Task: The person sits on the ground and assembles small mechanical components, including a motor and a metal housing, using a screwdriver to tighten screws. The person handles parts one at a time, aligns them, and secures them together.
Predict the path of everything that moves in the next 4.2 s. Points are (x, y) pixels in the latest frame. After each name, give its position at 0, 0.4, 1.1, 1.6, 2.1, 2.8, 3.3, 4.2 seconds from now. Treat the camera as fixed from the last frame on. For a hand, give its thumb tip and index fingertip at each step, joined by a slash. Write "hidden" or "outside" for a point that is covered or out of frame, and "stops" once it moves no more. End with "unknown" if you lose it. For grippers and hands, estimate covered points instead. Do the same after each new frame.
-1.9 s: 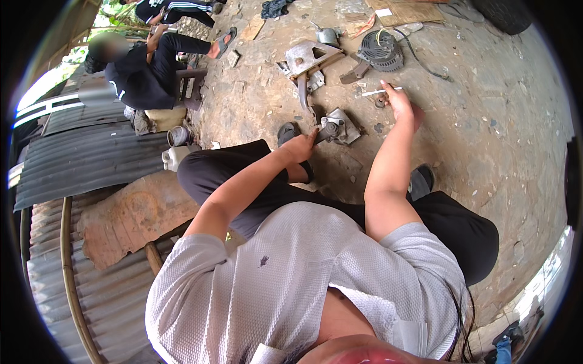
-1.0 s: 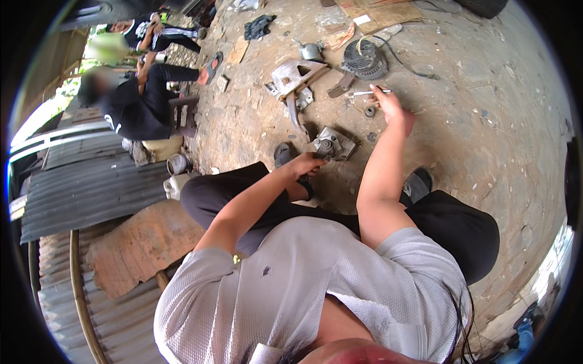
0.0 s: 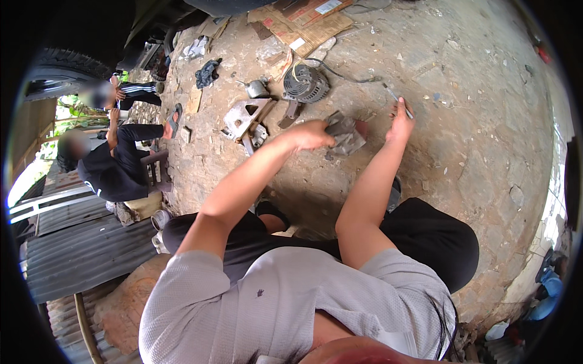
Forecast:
thin silver screwdriver: (399, 102) (408, 104) (381, 81) (240, 88) (309, 118) (344, 136) (337, 128) (322, 123)
metal plate with lever arm: (343, 135) (372, 89) (362, 101) stops
rusty triangular bracket with pedal arm: (246, 118) (246, 118) (246, 118) (248, 118) (255, 112) (270, 118) (257, 122) (253, 157)
left hand: (332, 144)/(330, 139) (370, 106)/(363, 105) (304, 142)/(302, 126) (267, 166)/(261, 162) (277, 152)/(268, 154) (285, 153)/(283, 152) (251, 140)/(257, 139) (238, 171)/(243, 174)
right hand: (402, 98)/(399, 98) (409, 99)/(407, 101) (378, 75)/(376, 77) (233, 88)/(234, 87) (303, 115)/(306, 114) (341, 134)/(343, 133) (333, 125)/(335, 123) (314, 122)/(313, 121)

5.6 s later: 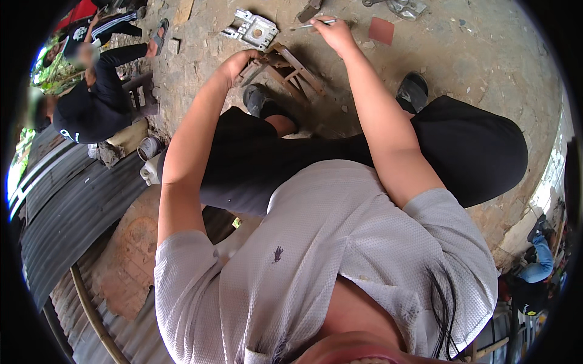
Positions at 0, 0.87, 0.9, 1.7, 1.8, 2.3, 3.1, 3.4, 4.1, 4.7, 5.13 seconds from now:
thin silver screwdriver: (319, 23) (294, 57) (294, 59) (296, 40) (294, 51) (342, 18) (310, 39) (329, 34) (324, 46) (337, 42) (336, 35)
rusty triangular bracket with pedal arm: (287, 71) (267, 48) (266, 48) (277, 51) (278, 51) (277, 51) (283, 56) (286, 56) (282, 56) (284, 62) (276, 72)
left hand: (259, 54)/(266, 61) (246, 15)/(255, 27) (246, 15)/(255, 26) (265, 10)/(270, 22) (265, 10)/(272, 21) (259, 15)/(269, 24) (262, 19)/(272, 26) (265, 19)/(275, 27) (260, 19)/(269, 27) (263, 30)/(273, 40) (281, 72)/(287, 70)
right hand: (310, 21)/(310, 21) (292, 59)/(293, 57) (293, 61)/(294, 58) (288, 43)/(290, 39) (292, 49)/(293, 46) (334, 12)/(338, 18) (302, 36)/(307, 41) (320, 31)/(328, 34) (318, 39)/(326, 42) (332, 37)/(337, 41) (335, 27)/(334, 33)

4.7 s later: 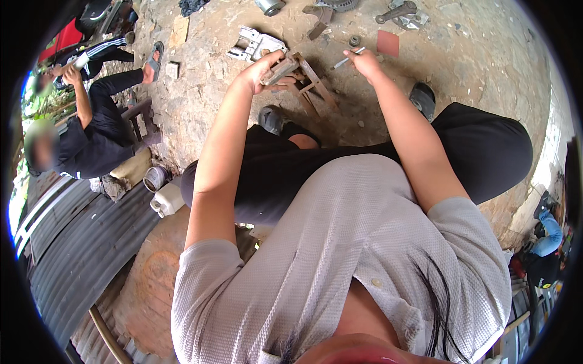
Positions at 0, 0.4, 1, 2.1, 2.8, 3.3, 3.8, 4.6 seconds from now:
thin silver screwdriver: (348, 58) (346, 51) (334, 46) (318, 37) (332, 46) (327, 46) (320, 37) (342, 37)
rusty triangular bracket with pedal arm: (305, 84) (300, 95) (282, 89) (297, 75) (289, 73) (289, 79) (289, 78) (318, 67)
left hand: (283, 51)/(291, 61) (307, 95)/(309, 91) (283, 95)/(282, 75) (290, 111)/(288, 81) (260, 105)/(271, 81) (271, 109)/(267, 101) (286, 97)/(270, 95) (284, 83)/(284, 77)
right hand: (344, 53)/(347, 56) (345, 43)/(344, 49) (332, 37)/(331, 43) (315, 29)/(313, 35) (329, 38)/(328, 46) (324, 38)/(325, 43) (318, 30)/(317, 35) (341, 29)/(339, 33)

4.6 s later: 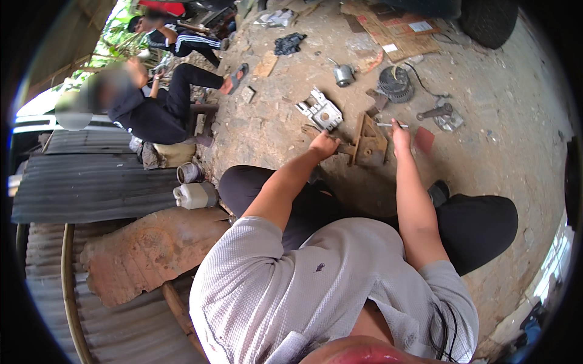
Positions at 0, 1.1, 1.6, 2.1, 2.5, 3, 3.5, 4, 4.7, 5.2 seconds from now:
thin silver screwdriver: (391, 125) (373, 116) (366, 130) (418, 127) (396, 130) (396, 120) (363, 112) (358, 102) (341, 81) (337, 84)
small cylindrical metal bushing: (399, 131) (399, 131) (399, 131) (399, 131) (384, 128) (365, 124) (345, 121) (338, 108) (312, 96) (314, 92)
left hand: (333, 146)/(335, 142) (329, 141)/(332, 126) (332, 155)/(331, 142) (337, 159)/(338, 145) (332, 158)/(332, 148) (335, 154)/(336, 142) (351, 130)/(341, 111) (333, 104)/(334, 107) (302, 91)/(318, 89) (304, 91)/(317, 87)
right hand: (393, 117)/(390, 121) (369, 112)/(371, 113) (363, 128)/(365, 130) (414, 123)/(413, 131) (389, 134)/(400, 129) (384, 122)/(388, 125) (354, 116)/(355, 120) (348, 103)/(347, 110) (341, 76)/(339, 80) (337, 81)/(336, 82)

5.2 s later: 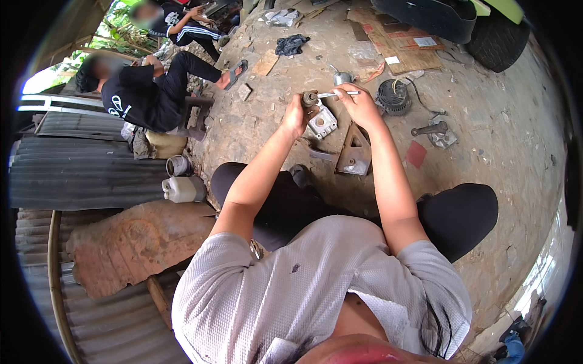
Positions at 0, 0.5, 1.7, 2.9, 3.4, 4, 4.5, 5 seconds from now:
left hand: (301, 96)/(315, 94) (299, 94)/(312, 93) (298, 88)/(309, 91) (313, 99)/(309, 80) (308, 102)/(307, 81) (314, 109)/(318, 88) (310, 116)/(316, 92) (308, 107)/(310, 84)
right hand: (337, 91)/(335, 92) (332, 106)/(330, 100) (330, 98)/(329, 93) (343, 84)/(341, 85) (336, 96)/(336, 93) (343, 90)/(341, 90) (340, 101)/(337, 99) (334, 89)/(332, 91)

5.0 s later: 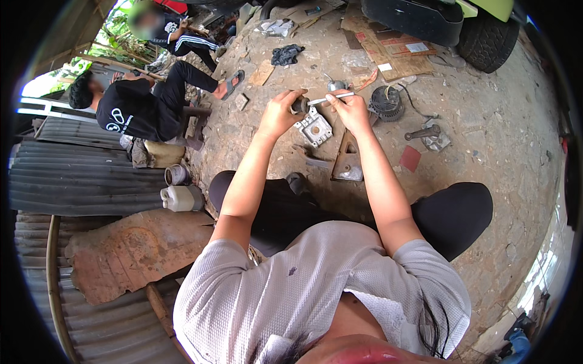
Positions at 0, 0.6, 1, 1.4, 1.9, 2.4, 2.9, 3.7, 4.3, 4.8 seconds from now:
thin silver screwdriver: (331, 98) (327, 108) (343, 94) (336, 97) (342, 98) (348, 99) (351, 100) (347, 101) stops
left hand: (303, 115)/(305, 92) (299, 113)/(298, 87) (297, 110)/(297, 87) (299, 113)/(298, 87) (301, 110)/(293, 88) (311, 118)/(307, 97) (314, 121)/(312, 97) stops
right hand: (328, 96)/(326, 98) (324, 111)/(322, 108) (337, 92)/(337, 94) (333, 98)/(332, 96) (338, 94)/(339, 95) (347, 94)/(345, 97) (351, 95)/(347, 97) stops

